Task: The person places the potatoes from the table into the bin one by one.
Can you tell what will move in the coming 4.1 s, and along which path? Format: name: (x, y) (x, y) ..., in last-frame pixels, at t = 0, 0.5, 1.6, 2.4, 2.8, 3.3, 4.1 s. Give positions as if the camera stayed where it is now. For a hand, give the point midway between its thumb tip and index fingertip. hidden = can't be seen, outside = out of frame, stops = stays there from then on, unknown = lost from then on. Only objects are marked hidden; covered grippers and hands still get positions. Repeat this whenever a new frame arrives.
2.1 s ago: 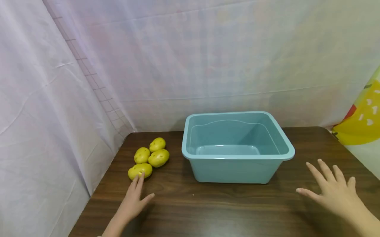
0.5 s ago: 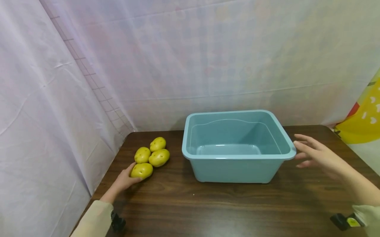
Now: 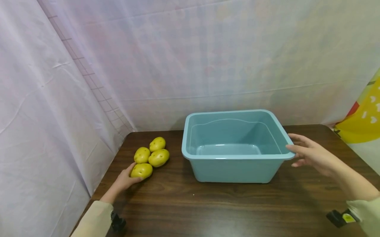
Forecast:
yellow potato: (141, 172) (142, 172) (143, 172) (141, 169) (139, 164) (138, 157) (144, 146)
left hand: (145, 169) (148, 168) (149, 170) (148, 166) (145, 162) (145, 155) (152, 144)

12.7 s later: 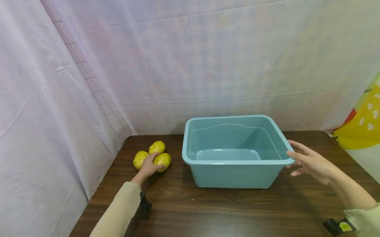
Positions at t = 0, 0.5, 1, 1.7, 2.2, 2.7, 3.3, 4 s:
yellow potato: (161, 162) (162, 161) (162, 161) (162, 160) (161, 157) (158, 148) (154, 142) (156, 130)
left hand: (168, 158) (169, 158) (169, 157) (170, 157) (168, 154) (164, 145) (161, 138) (164, 127)

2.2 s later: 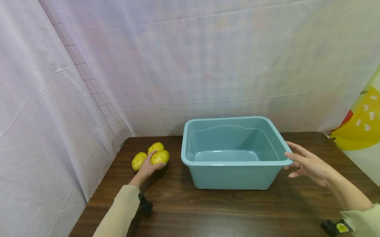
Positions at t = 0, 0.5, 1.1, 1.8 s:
yellow potato: (160, 158) (156, 149) (153, 143) (155, 131)
left hand: (167, 155) (163, 146) (160, 140) (163, 128)

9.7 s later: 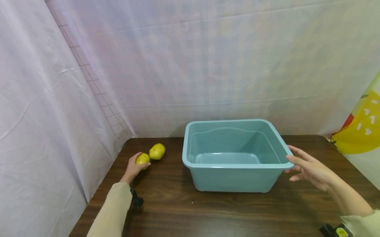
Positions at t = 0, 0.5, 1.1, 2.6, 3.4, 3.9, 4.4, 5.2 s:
yellow potato: (142, 161) (143, 161) (142, 161) (137, 159) (139, 153) (142, 147) (149, 141) (156, 133)
left hand: (152, 157) (152, 158) (151, 157) (145, 156) (147, 149) (151, 143) (158, 137) (164, 129)

